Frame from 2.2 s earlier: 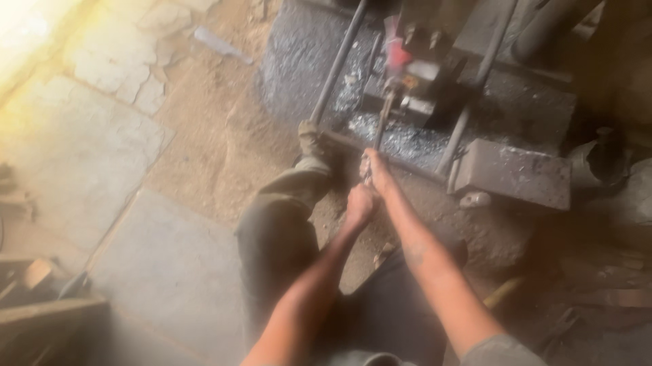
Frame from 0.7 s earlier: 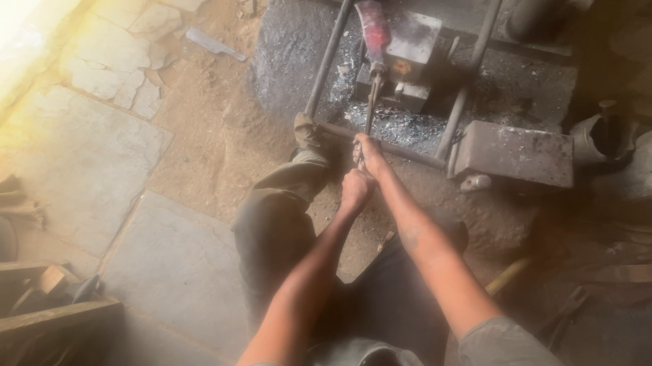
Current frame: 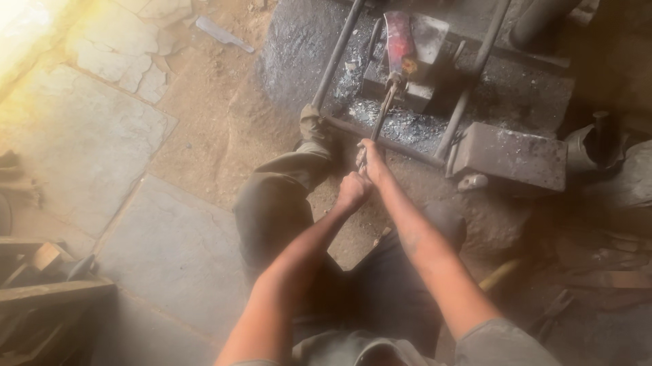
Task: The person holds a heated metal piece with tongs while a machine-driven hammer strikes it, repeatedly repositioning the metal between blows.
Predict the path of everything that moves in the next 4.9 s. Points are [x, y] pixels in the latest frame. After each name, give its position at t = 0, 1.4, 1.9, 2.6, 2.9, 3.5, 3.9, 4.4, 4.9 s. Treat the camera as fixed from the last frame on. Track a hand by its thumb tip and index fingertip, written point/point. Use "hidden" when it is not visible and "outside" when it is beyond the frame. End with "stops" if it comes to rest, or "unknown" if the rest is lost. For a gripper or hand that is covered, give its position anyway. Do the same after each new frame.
long metal tongs: [380, 121] [376, 126] [373, 119] [373, 122] [373, 124] [381, 124] [385, 129] [389, 132] [392, 133]
heated metal blade: [399, 43] [396, 47] [393, 37] [394, 45] [396, 48] [405, 50] [407, 53] [413, 54] [414, 55]
left hand: [365, 168]/[363, 184] [359, 173]/[357, 187] [358, 167]/[356, 182] [357, 167]/[355, 181] [357, 168]/[355, 183] [360, 171]/[358, 185] [368, 175]/[366, 191] [370, 179]/[365, 192] [372, 183]/[369, 196]
right hand: [361, 141]/[363, 146] [354, 143]/[360, 146] [354, 139]/[358, 142] [352, 139]/[359, 143] [353, 140]/[358, 144] [359, 141]/[366, 148] [381, 136]/[376, 151] [376, 140]/[377, 154] [377, 145]/[378, 157]

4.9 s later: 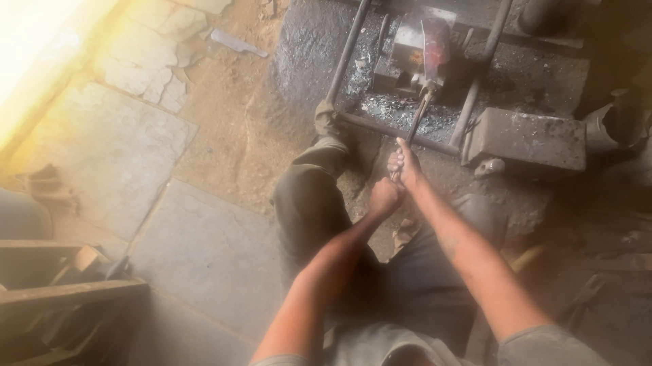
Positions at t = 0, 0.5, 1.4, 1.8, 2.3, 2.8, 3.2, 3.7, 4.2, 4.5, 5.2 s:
long metal tongs: [415, 126] [415, 129] [418, 134] [421, 121] [426, 102] [427, 98] [427, 94] [428, 93] [423, 109] [422, 113] [412, 123]
heated metal blade: [435, 47] [437, 47] [445, 52] [447, 41] [451, 20] [452, 15] [453, 13] [452, 13] [448, 27] [443, 29] [434, 39]
left hand: [398, 177]/[395, 190] [398, 178]/[395, 192] [400, 187]/[397, 201] [404, 172]/[401, 187] [410, 147]/[405, 164] [411, 140]/[405, 155] [413, 137]/[406, 152] [413, 136]/[405, 151] [408, 154]/[403, 169] [408, 159]/[404, 173] [401, 178]/[400, 195]
right hand: [399, 139]/[401, 151] [399, 141]/[402, 153] [402, 148]/[405, 161] [404, 136]/[409, 148] [407, 118]/[413, 128] [409, 111]/[415, 121] [409, 108]/[413, 118] [410, 108]/[413, 118] [406, 123]/[411, 134] [404, 129]/[409, 138] [396, 140]/[399, 152]

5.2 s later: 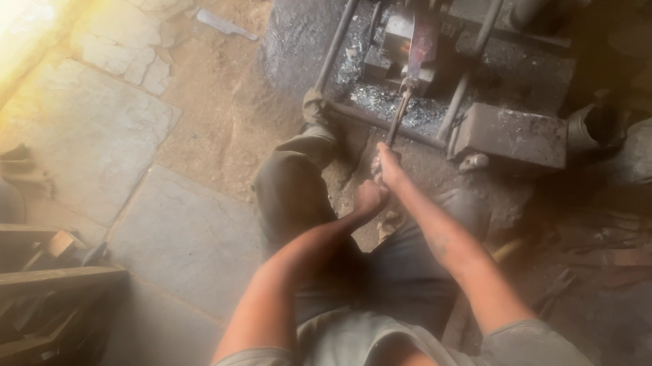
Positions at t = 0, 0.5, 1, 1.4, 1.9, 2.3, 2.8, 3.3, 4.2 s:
long metal tongs: [395, 127] [389, 126] [382, 132] [378, 132] [375, 129] [375, 129] [379, 126] [379, 131] [372, 114]
heated metal blade: [421, 44] [417, 42] [410, 49] [404, 50] [405, 48] [405, 45] [408, 45] [402, 51] [380, 39]
left hand: [382, 181]/[381, 198] [379, 186]/[379, 200] [374, 200]/[372, 204] [373, 194]/[372, 202] [370, 189]/[372, 203] [370, 188]/[372, 199] [369, 178]/[373, 198] [374, 177]/[378, 198] [370, 158]/[379, 174]
right hand: [379, 143]/[382, 155] [373, 146]/[376, 157] [368, 150]/[371, 160] [366, 150]/[368, 161] [361, 148]/[363, 155] [361, 147]/[362, 153] [365, 144]/[366, 150] [366, 150]/[368, 156] [360, 131]/[360, 139]

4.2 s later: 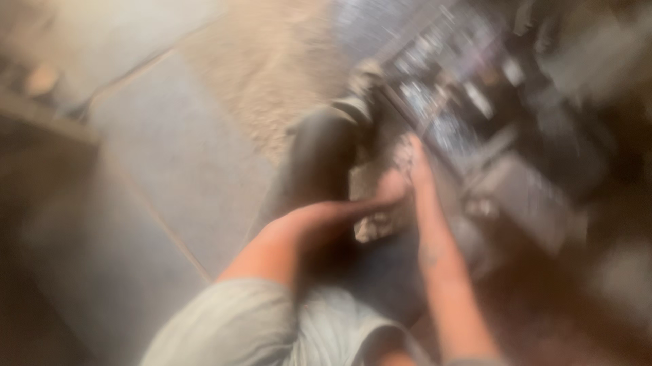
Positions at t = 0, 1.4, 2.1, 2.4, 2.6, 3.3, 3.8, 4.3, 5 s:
long metal tongs: [428, 124] [434, 119] [437, 113] [435, 111] [434, 109] [439, 109] [452, 107] [452, 109] [440, 129]
heated metal blade: [479, 59] [500, 51] [506, 42] [503, 40] [499, 41] [505, 40] [515, 40] [514, 45] [505, 67]
left hand: [404, 164]/[402, 181] [414, 165]/[404, 182] [420, 158]/[407, 174] [419, 156]/[407, 171] [416, 152]/[406, 167] [417, 147]/[407, 164] [428, 148]/[416, 164] [431, 148]/[418, 166] [412, 166]/[400, 182]
right hand: [408, 134]/[404, 141] [411, 133]/[414, 139] [413, 125]/[418, 130] [413, 121]/[418, 128] [417, 117]/[418, 123] [416, 119]/[419, 124] [428, 117]/[430, 123] [429, 119]/[433, 124] [415, 138]/[414, 142]

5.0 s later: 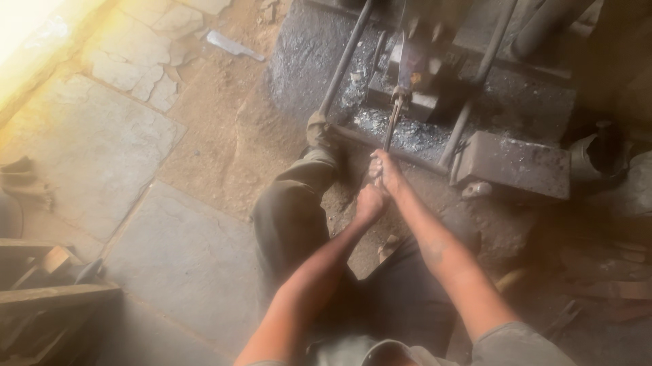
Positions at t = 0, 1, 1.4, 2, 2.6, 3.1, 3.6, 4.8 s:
long metal tongs: [389, 135] [390, 153] [431, 174] [452, 221] [451, 215] [446, 168] [409, 130] [415, 125]
heated metal blade: [410, 61] [412, 73] [468, 98] [499, 155] [498, 149] [473, 83] [416, 57] [428, 59]
left hand: [381, 178]/[380, 196] [380, 201]/[378, 218] [411, 225]/[408, 235] [418, 271]/[421, 276] [422, 269]/[416, 267] [424, 224]/[416, 230] [405, 174]/[404, 187] [404, 179]/[400, 192]
right hand: [375, 152]/[375, 155] [374, 167]/[375, 172] [409, 187]/[412, 195] [431, 228]/[434, 238] [435, 220]/[438, 232] [429, 174]/[429, 190] [410, 136]/[402, 146] [407, 137]/[404, 150]

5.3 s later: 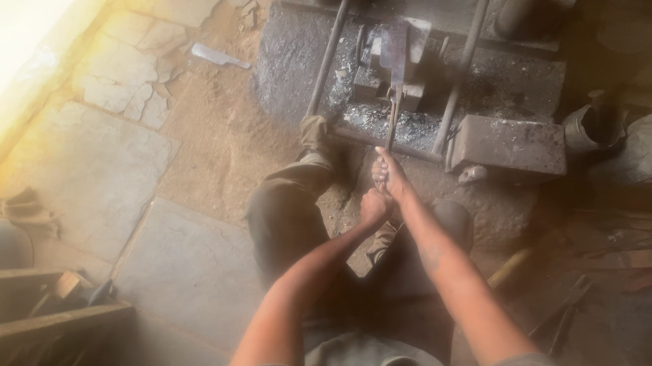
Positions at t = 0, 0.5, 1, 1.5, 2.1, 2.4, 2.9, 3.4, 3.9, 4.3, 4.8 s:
long metal tongs: [390, 135] [384, 151] [386, 154] [387, 144] [385, 144] [387, 144] [390, 137] [391, 132] [402, 145] [405, 144] [408, 142]
heated metal blade: [394, 50] [385, 62] [385, 64] [389, 57] [388, 66] [394, 77] [402, 78] [401, 71] [411, 71] [412, 65] [420, 66]
left hand: [382, 185]/[382, 201] [384, 219]/[385, 226] [379, 210]/[382, 223] [377, 199]/[377, 214] [374, 195]/[379, 212] [374, 195]/[375, 212] [376, 186]/[377, 204] [376, 177]/[375, 191] [385, 197]/[394, 219] [391, 200]/[393, 217] [391, 195]/[392, 211]
right hand: [378, 149]/[383, 159] [370, 166]/[377, 178] [373, 166]/[378, 178] [372, 160]/[378, 172] [370, 158]/[377, 170] [373, 159]/[378, 171] [375, 149]/[381, 161] [377, 141]/[382, 153] [388, 160]/[393, 173] [406, 158]/[397, 174] [409, 154]/[400, 170]

